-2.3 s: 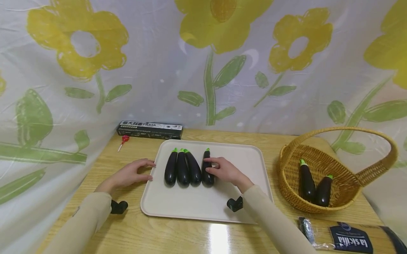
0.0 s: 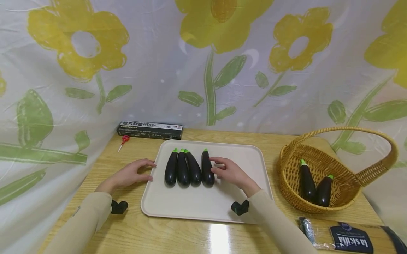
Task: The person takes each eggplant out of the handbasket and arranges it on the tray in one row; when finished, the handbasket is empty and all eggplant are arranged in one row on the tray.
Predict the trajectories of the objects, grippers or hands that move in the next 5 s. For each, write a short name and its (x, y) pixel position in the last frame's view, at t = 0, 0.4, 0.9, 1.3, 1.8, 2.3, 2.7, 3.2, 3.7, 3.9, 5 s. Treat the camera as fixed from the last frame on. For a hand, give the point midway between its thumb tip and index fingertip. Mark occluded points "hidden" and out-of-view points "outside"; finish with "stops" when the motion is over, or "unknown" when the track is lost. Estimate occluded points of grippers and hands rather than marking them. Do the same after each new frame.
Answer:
dark purple eggplant: (307, 181) (307, 181) (307, 181) (307, 181) (307, 181) (295, 177) (293, 176) (301, 179) (301, 178) (303, 179) (316, 190)
right hand: (206, 164) (227, 169) (289, 164) (311, 152) (305, 157) (292, 167) (286, 166) (285, 167) (286, 168) (287, 168) (303, 176)

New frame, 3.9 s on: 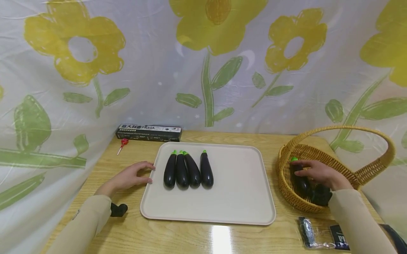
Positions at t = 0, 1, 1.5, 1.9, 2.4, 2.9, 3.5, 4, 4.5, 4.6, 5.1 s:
dark purple eggplant: (301, 179) (313, 189) (286, 197) (257, 188) (227, 175) (220, 170) stops
right hand: (286, 168) (302, 176) (275, 183) (247, 175) (217, 166) (211, 161) (210, 164) (210, 164) (212, 164) (213, 164) (222, 166)

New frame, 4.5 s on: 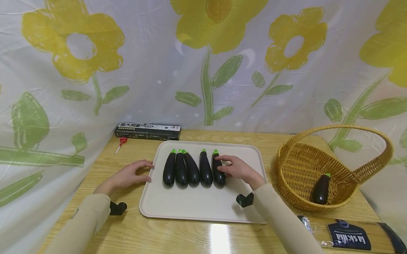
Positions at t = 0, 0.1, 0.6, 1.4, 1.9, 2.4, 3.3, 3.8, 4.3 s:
dark purple eggplant: (321, 189) (321, 189) (321, 189) (321, 189) (321, 189) (319, 187) (314, 181) stops
right hand: (212, 163) (212, 163) (221, 165) (293, 161) unknown

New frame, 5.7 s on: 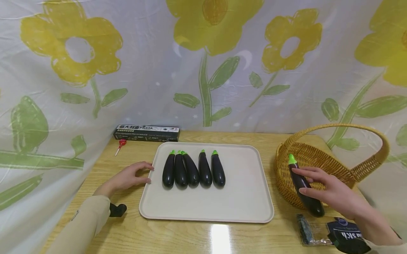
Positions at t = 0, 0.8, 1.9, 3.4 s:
dark purple eggplant: (304, 188) (264, 179) (230, 168) (229, 169)
right hand: (290, 177) (251, 170) (220, 160) (222, 164)

